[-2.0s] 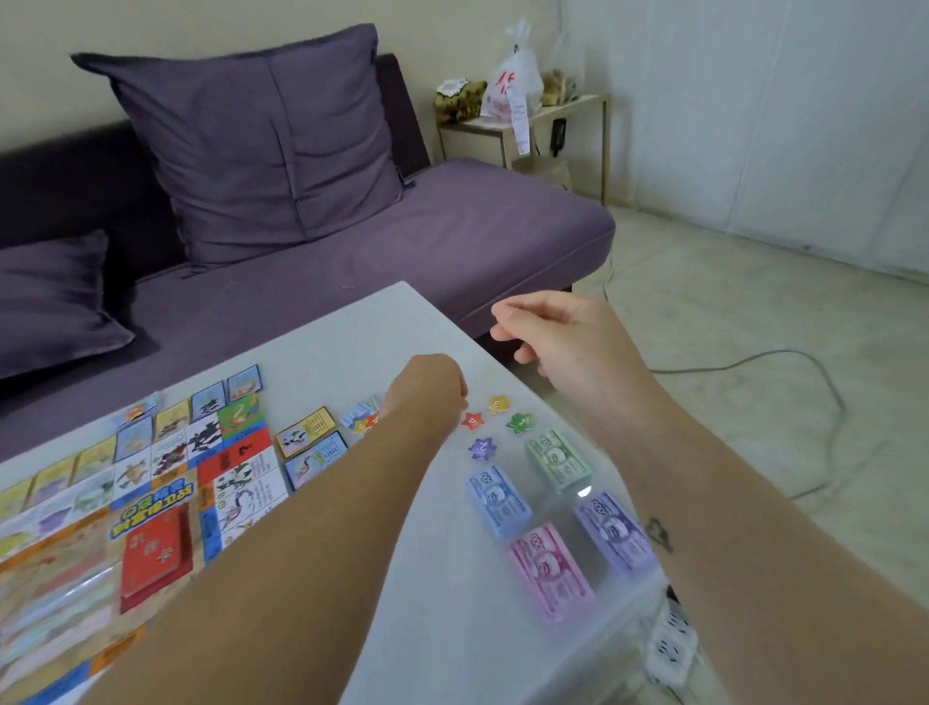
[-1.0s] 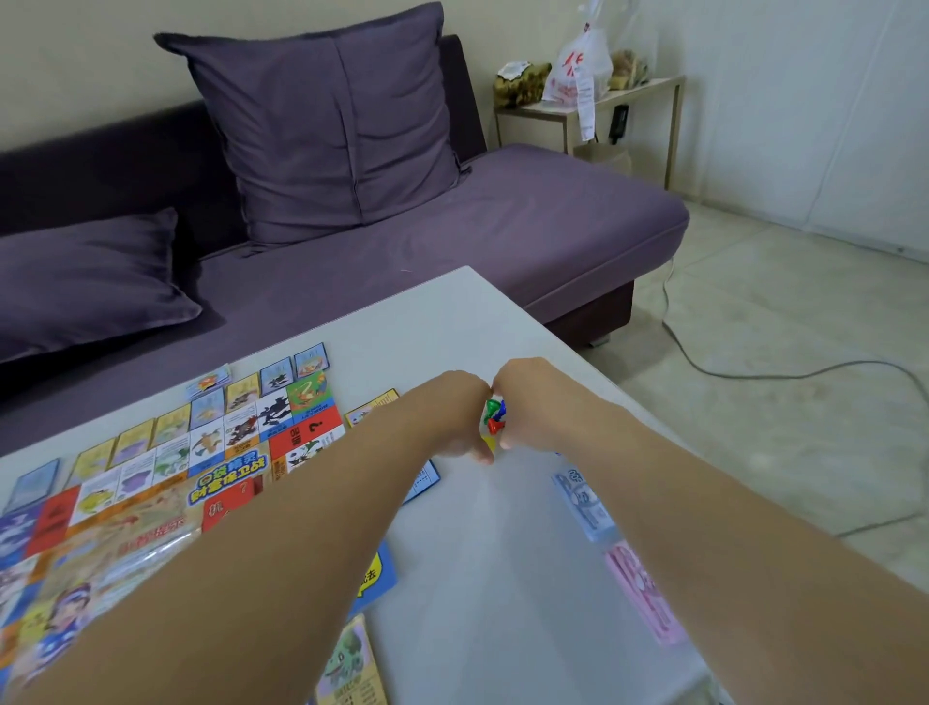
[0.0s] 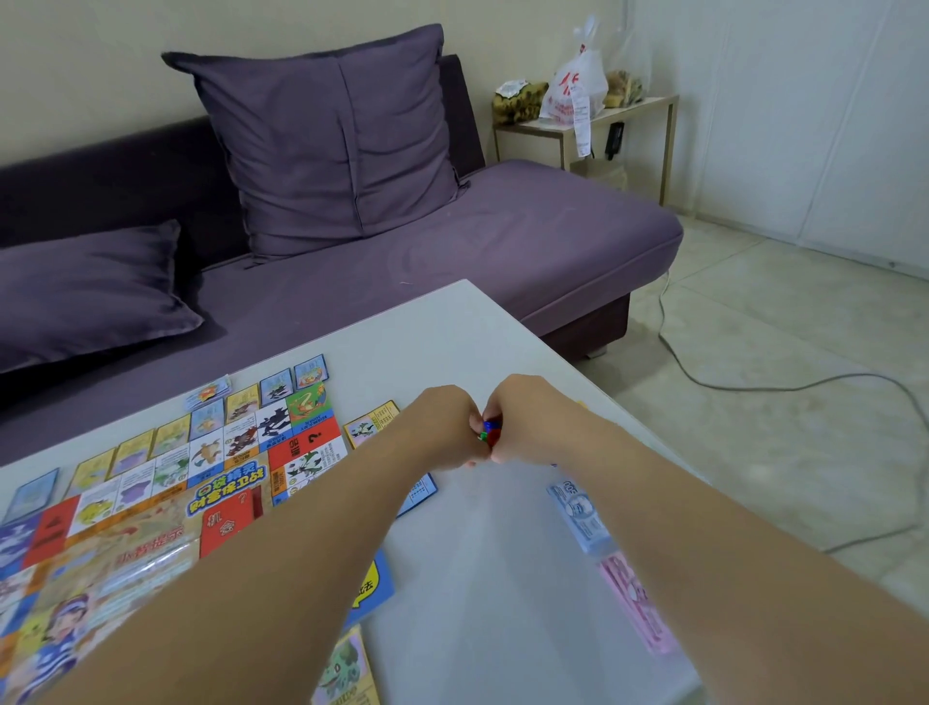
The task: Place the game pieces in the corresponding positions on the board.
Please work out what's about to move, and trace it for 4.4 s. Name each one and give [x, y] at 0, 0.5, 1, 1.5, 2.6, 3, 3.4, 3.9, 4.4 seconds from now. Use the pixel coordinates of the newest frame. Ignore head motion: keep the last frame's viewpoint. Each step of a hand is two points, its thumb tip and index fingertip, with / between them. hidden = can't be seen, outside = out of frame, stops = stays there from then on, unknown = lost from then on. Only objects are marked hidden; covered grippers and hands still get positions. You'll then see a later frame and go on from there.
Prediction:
red game pawn: [493, 436] [424, 487] [315, 565] [124, 703] hidden hidden hidden outside [231, 570]
blue game pawn: [489, 426] [462, 452] [268, 624] [107, 675] outside outside outside outside [248, 550]
green game pawn: [483, 436] hidden hidden hidden outside outside outside outside [119, 638]
left hand: [477, 447]/[477, 458] [455, 473]/[460, 473] [246, 665]/[263, 637] [67, 660]/[130, 619] outside outside outside outside [171, 574]/[188, 580]
right hand: [493, 430]/[504, 433] [472, 478]/[468, 477] [242, 696]/[247, 647] outside outside outside outside outside [227, 572]/[210, 535]

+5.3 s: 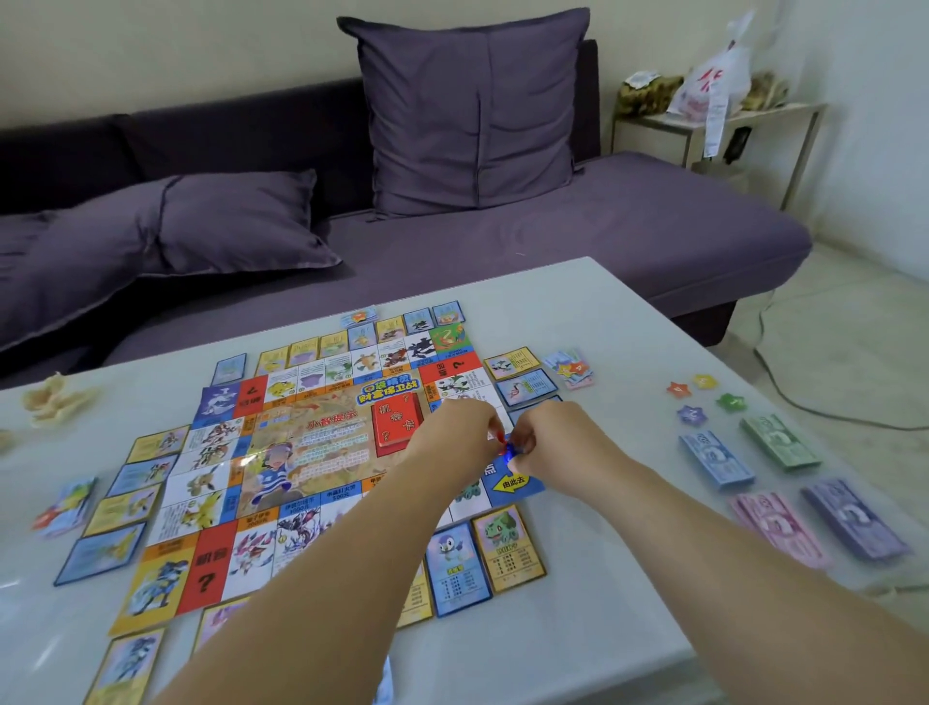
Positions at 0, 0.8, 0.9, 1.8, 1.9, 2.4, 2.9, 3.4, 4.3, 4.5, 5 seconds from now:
green game pawn: hidden [436, 488] [444, 496] [476, 483] [482, 492] [528, 437] [520, 451] [512, 464] [508, 459] [510, 461] [514, 466]
yellow game pawn: hidden [452, 491] [463, 489] [492, 478] [503, 473] [551, 450] hidden hidden hidden hidden [520, 470]
small white die: hidden hidden hidden hidden hidden [463, 484] [483, 459] hidden hidden hidden hidden
left hand: [501, 434]/[502, 429] [428, 446]/[467, 438] [445, 457]/[480, 444] [492, 515]/[513, 437] [497, 523]/[528, 452] [464, 477]/[482, 446] [480, 433]/[490, 446] [487, 443]/[487, 435] [498, 454]/[489, 439] stops
right hand: [515, 455]/[510, 454] [452, 491]/[420, 466] [451, 499]/[419, 472] [481, 480]/[447, 463] [486, 493]/[451, 484] [539, 426]/[532, 426] [511, 460]/[512, 453] [508, 476]/[513, 445] [493, 453]/[503, 444] [500, 455]/[508, 452] [513, 478]/[518, 448]

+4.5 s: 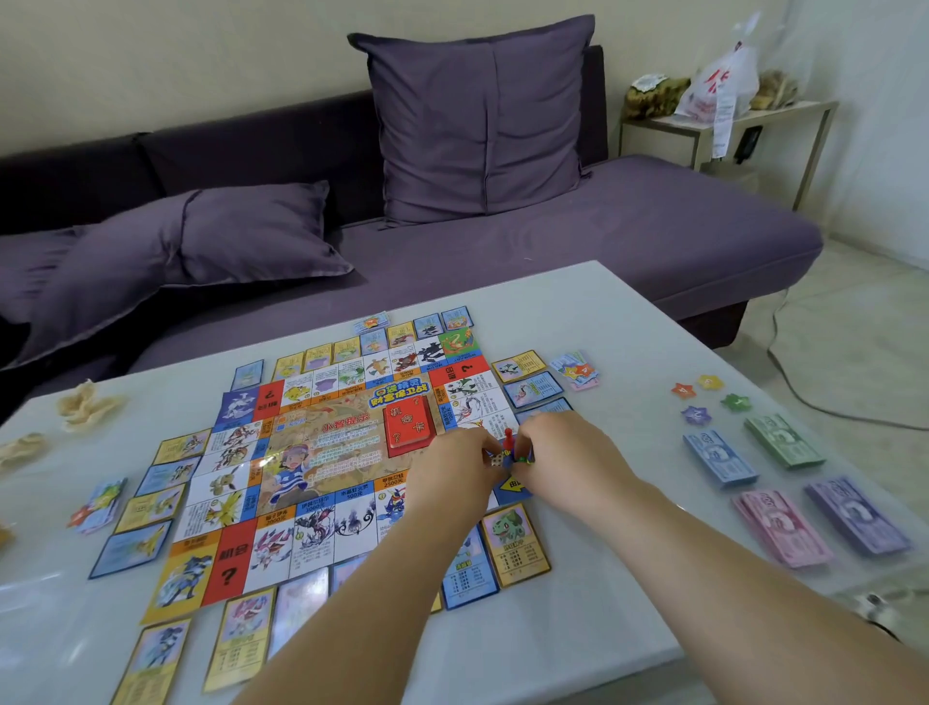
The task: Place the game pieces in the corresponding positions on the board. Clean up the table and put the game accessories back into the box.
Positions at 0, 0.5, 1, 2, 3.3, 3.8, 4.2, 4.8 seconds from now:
clear plastic tray: [14, 642] [14, 642] [14, 642] [14, 642] [14, 642] [14, 642] [14, 642] outside
left hand: [505, 458]/[500, 439] [504, 455]/[497, 437] [505, 457]/[492, 430] outside outside outside outside outside
right hand: [508, 456]/[515, 452] [521, 478]/[525, 449] [528, 474]/[533, 461] outside outside outside outside outside/[16, 689]

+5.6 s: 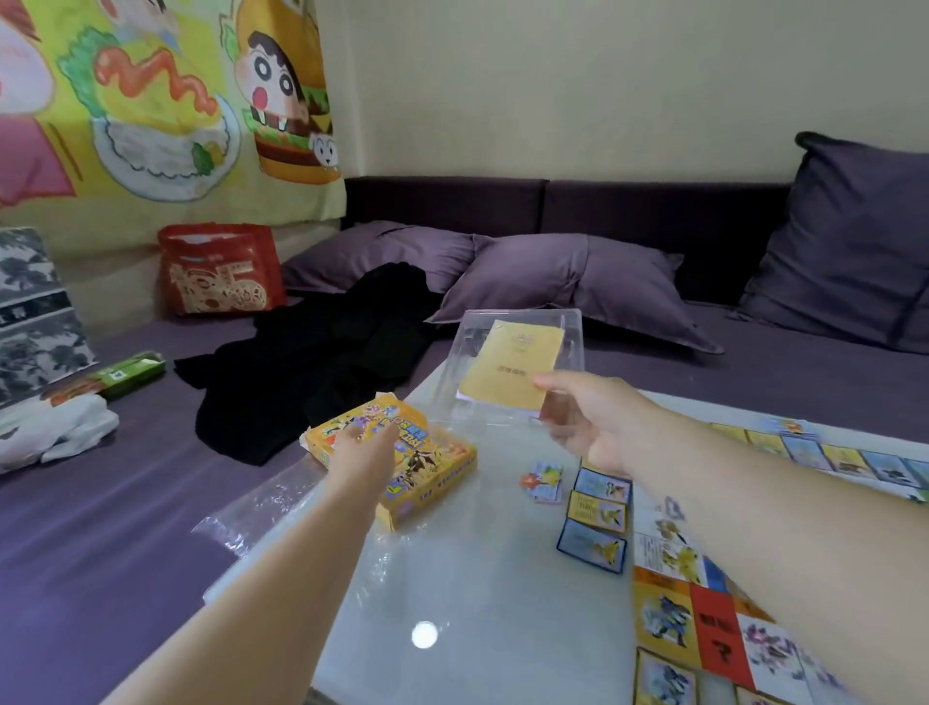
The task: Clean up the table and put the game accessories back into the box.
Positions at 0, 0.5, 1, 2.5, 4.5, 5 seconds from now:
yellow instruction booklet: [512, 365] [432, 404] [431, 377] [760, 334] [601, 465] [564, 509]
clear plastic tray: [515, 369] [435, 406] [428, 383] [772, 303] [590, 461] [643, 381]
yellow game box: [395, 454] [380, 443] [366, 410] [485, 590] [507, 626] [512, 634]
left hand: [392, 422]/[367, 422] [370, 436]/[327, 429] [356, 424]/[346, 419] [406, 612]/[433, 580] [432, 520]/[434, 446] [527, 459]/[468, 401]
right hand: [525, 389]/[529, 386] [449, 418]/[444, 414] [452, 392]/[449, 391] [713, 347]/[746, 297] [513, 266]/[515, 274] [458, 279]/[460, 325]

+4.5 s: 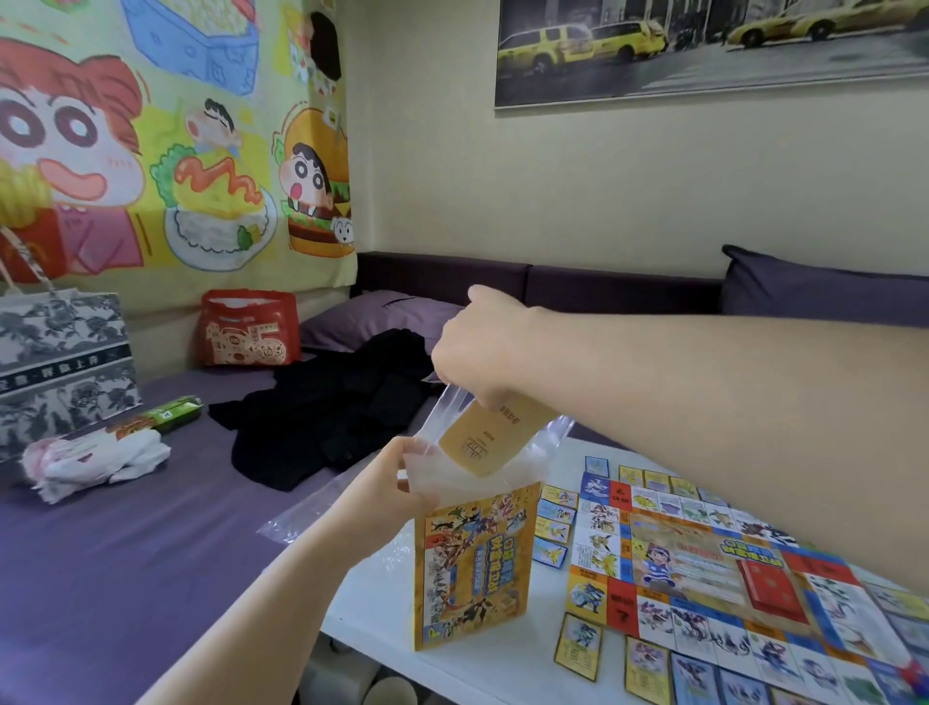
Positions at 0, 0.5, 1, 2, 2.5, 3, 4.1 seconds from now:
yellow instruction booklet: [493, 430] [489, 455] [484, 421] [488, 441] [481, 453] [476, 461] [473, 446]
clear plastic tray: [491, 429] [504, 410] [480, 388] [485, 405] [476, 412] [464, 412] [461, 413]
yellow game box: [475, 560] [477, 558] [469, 540] [472, 556] [468, 562] stops
left hand: [435, 498]/[438, 456] [487, 458]/[458, 433] [455, 437]/[443, 452] [455, 456]/[440, 461] [451, 466]/[436, 454] [449, 484]/[429, 474] [451, 480]/[440, 471]
right hand: [481, 366]/[480, 372] [457, 370]/[457, 391] [549, 324]/[541, 297] [530, 465]/[520, 455] [536, 470]/[523, 472] [489, 454]/[502, 375] [483, 427]/[484, 405]

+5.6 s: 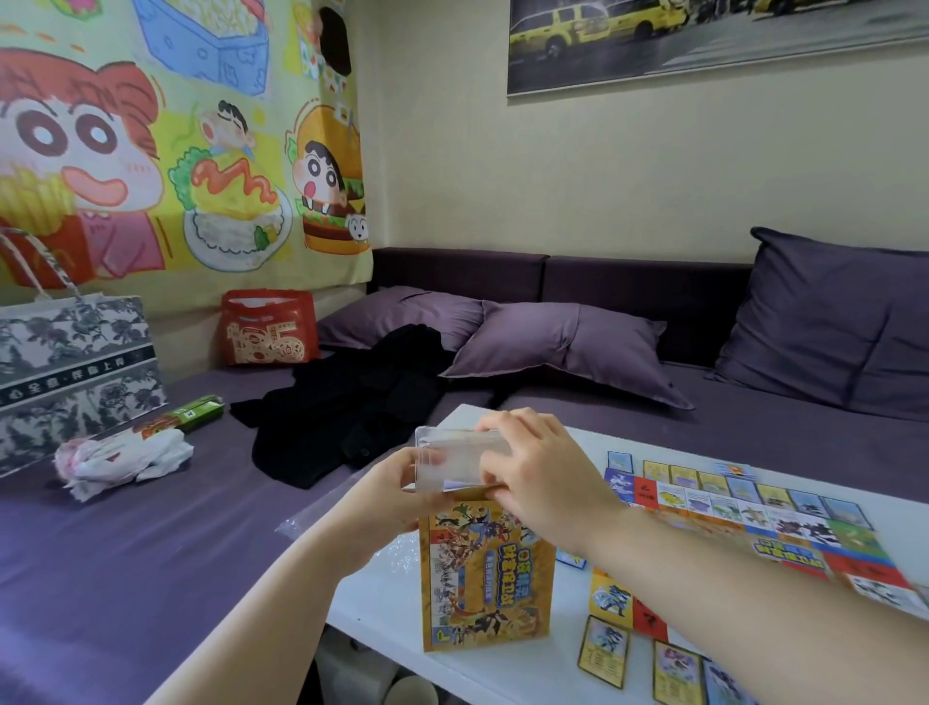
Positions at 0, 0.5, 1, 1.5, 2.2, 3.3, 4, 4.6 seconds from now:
yellow game box: [488, 570] [485, 567] [483, 566] [485, 558] [472, 563] [473, 572] [557, 348] [549, 395]
left hand: [453, 501]/[450, 462] [449, 492]/[445, 452] [447, 499]/[440, 443] [442, 496]/[455, 463] [413, 454]/[426, 462] [429, 507]/[436, 511] [468, 396]/[484, 385] [525, 440]/[522, 417]
right hand: [493, 492]/[495, 484] [489, 506]/[466, 472] [500, 530]/[478, 487] [537, 487]/[524, 454] [521, 462]/[516, 449] [516, 518]/[517, 505] [607, 366]/[619, 365] [570, 404]/[578, 394]

